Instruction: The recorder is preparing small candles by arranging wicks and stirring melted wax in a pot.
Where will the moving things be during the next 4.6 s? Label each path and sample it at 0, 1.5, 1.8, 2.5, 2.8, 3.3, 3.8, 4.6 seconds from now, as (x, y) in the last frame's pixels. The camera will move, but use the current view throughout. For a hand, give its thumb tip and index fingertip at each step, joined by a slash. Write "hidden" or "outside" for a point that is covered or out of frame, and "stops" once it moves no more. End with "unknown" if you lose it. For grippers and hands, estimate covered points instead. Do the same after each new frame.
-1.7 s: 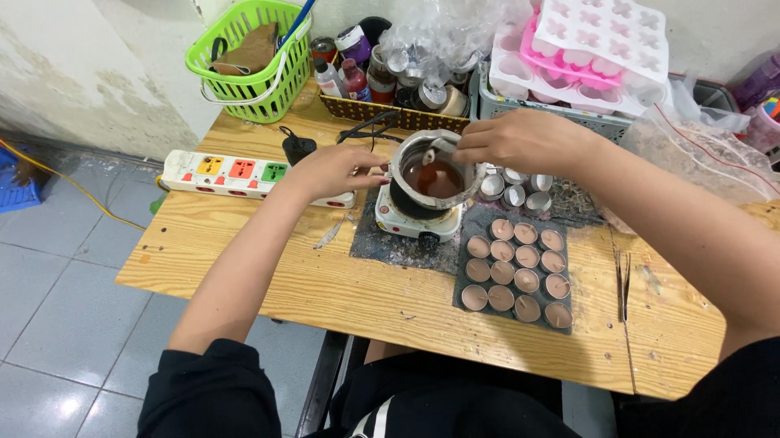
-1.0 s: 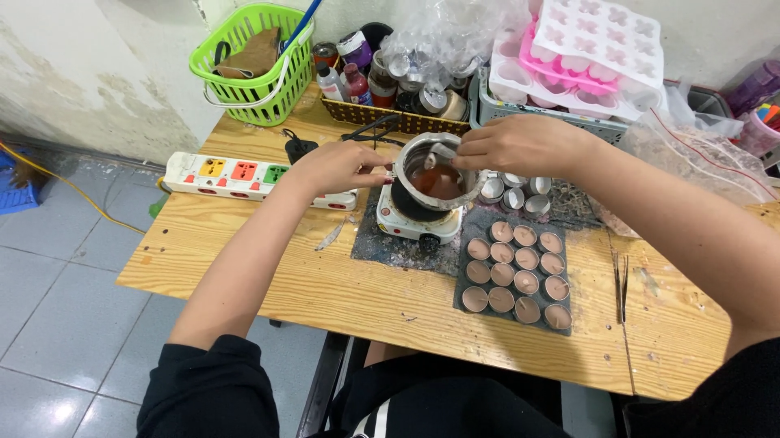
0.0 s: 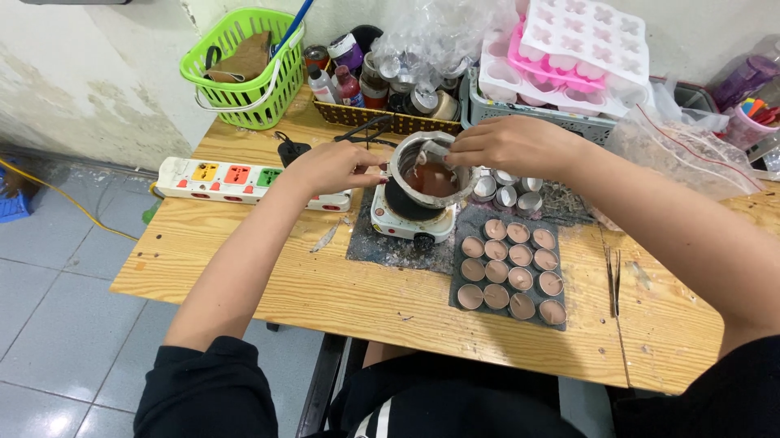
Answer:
metal spoon: (442, 151) (446, 151) (454, 156) (471, 176) (465, 189) (453, 154) (459, 161) (472, 178)
left hand: (380, 182)/(383, 165) (395, 184)/(412, 216) (409, 202)/(419, 226) (422, 206)/(434, 230) stops
right hand: (484, 156)/(449, 154) (483, 158)/(449, 153) (495, 160)/(463, 152) (494, 191)/(480, 176) (484, 186)/(475, 183) (490, 163)/(459, 155) (494, 166)/(464, 162) (494, 188)/(482, 173)

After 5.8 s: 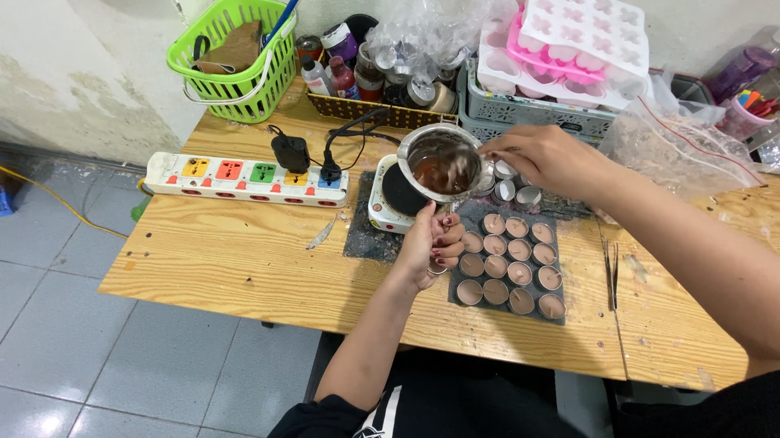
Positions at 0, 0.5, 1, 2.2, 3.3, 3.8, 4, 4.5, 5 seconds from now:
metal spoon: (473, 157) (477, 161) (495, 167) (506, 139) (517, 160) (522, 157) (523, 160) (520, 172) (516, 157)
left hand: (430, 200)/(443, 226) (425, 196)/(436, 223) (431, 197)/(441, 221) (419, 192)/(435, 216) (416, 192)/(428, 214) (421, 194)/(433, 216) (420, 194)/(432, 217) (425, 197)/(438, 221) (425, 200)/(441, 222)
right hand: (499, 161)/(482, 151) (503, 165)/(492, 163) (528, 178)/(511, 171) (548, 157)/(528, 148) (553, 176)/(536, 164) (555, 184)/(542, 167) (556, 189)/(545, 175) (548, 205)/(540, 190) (538, 191)/(527, 174)

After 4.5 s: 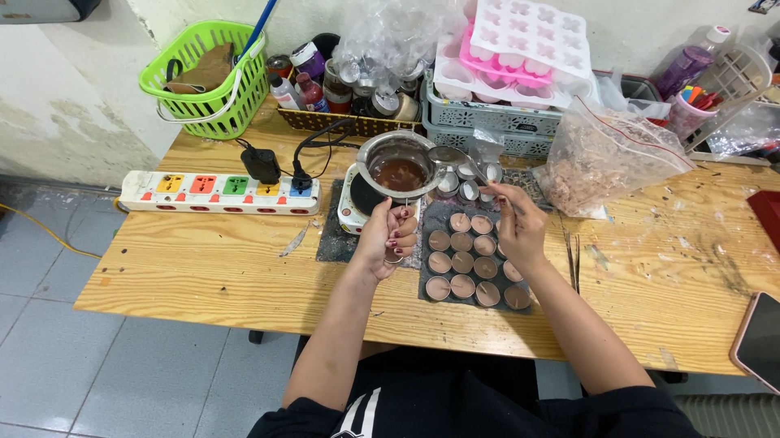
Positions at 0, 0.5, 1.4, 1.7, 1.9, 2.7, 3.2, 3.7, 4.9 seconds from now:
metal spoon: (472, 167) (465, 153) (482, 182) (486, 183) (500, 185) (522, 183) stops
left hand: (389, 197)/(402, 218) (388, 199)/(404, 219) (381, 194)/(396, 214) (387, 194)/(401, 214) (382, 191)/(399, 210) (349, 177)/(339, 166) (394, 196)/(400, 192) (406, 191)/(400, 187) (423, 194)/(411, 182)
right hand: (500, 196)/(490, 182) (488, 183)/(475, 167) (517, 185)/(498, 182) (519, 191)/(501, 187) (535, 188)/(518, 186) (563, 186)/(545, 183) stops

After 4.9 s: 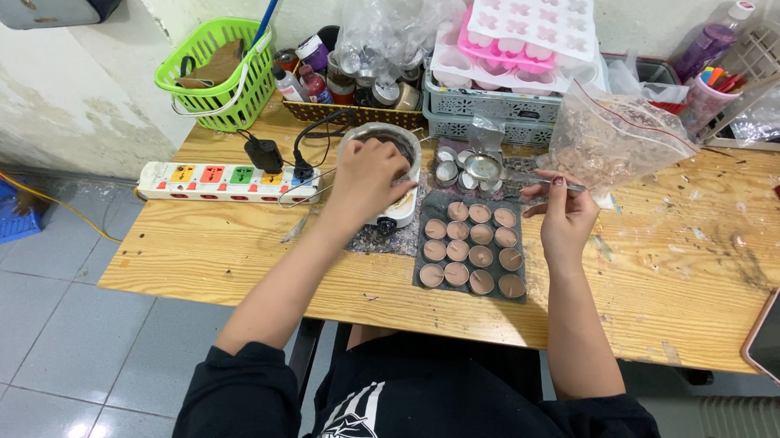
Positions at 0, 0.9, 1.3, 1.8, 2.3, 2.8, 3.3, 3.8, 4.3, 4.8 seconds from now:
left hand: (414, 185)/(402, 173) (395, 191)/(397, 189) (400, 170)/(396, 172) (411, 186)/(396, 178) (395, 189)/(394, 193) (393, 187)/(394, 190) (400, 187)/(395, 191) (400, 182)/(402, 182) (409, 177)/(412, 173) (351, 146)/(346, 134)

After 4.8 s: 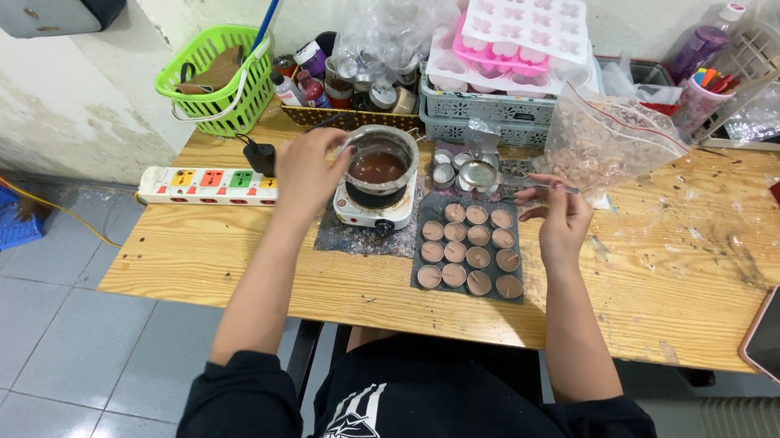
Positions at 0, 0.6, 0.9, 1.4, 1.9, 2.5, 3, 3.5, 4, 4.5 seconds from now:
metal spoon: (513, 181) (411, 140) (373, 134) (379, 133) (369, 146) (370, 158) (395, 146) (375, 135) stops
left hand: (351, 150)/(346, 138) (329, 189)/(322, 175) (320, 170)/(319, 154) (323, 171)/(328, 154) (325, 171)/(330, 155) (324, 171)/(329, 155) (357, 204)/(363, 199) (366, 192)/(385, 209) (371, 192)/(389, 210) (373, 191)/(394, 207)
right hand: (555, 182)/(534, 178) (426, 133)/(419, 129) (376, 121)/(379, 117) (386, 119)/(381, 126) (387, 135)/(372, 138) (387, 148)/(375, 152) (401, 140)/(398, 137) (379, 128)/(381, 123) (380, 125)/(386, 126) (380, 118)/(391, 121)

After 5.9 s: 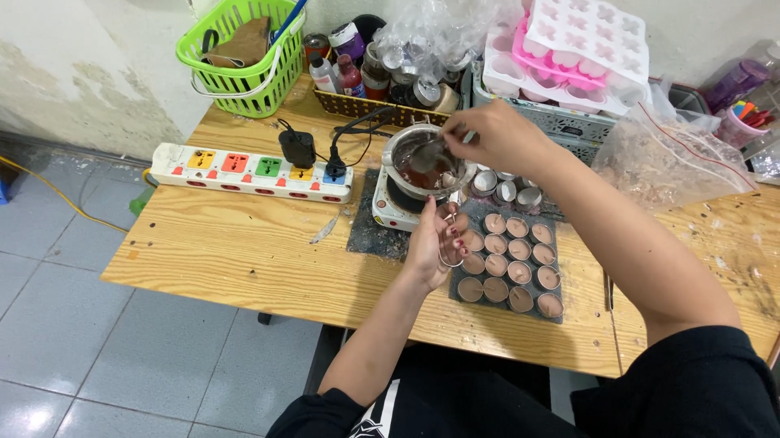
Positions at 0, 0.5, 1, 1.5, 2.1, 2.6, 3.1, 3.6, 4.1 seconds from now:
metal spoon: (440, 146) (450, 151) (462, 178) (463, 154) (453, 147) (456, 167) (465, 173) (470, 177) (473, 159)
left hand: (428, 198)/(452, 214) (428, 202)/(455, 219) (434, 202)/(461, 219) (433, 204)/(459, 221) (432, 204)/(458, 219) (431, 205)/(456, 220) (411, 200)/(431, 225) (406, 201)/(425, 230) (409, 207)/(429, 234)
right hand: (450, 141)/(446, 132) (487, 152)/(461, 149) (487, 177)/(477, 174) (489, 178)/(474, 163) (478, 168)/(462, 152) (475, 163)/(470, 157) (476, 166)/(468, 164) (482, 171)/(469, 173) (502, 152)/(488, 152)

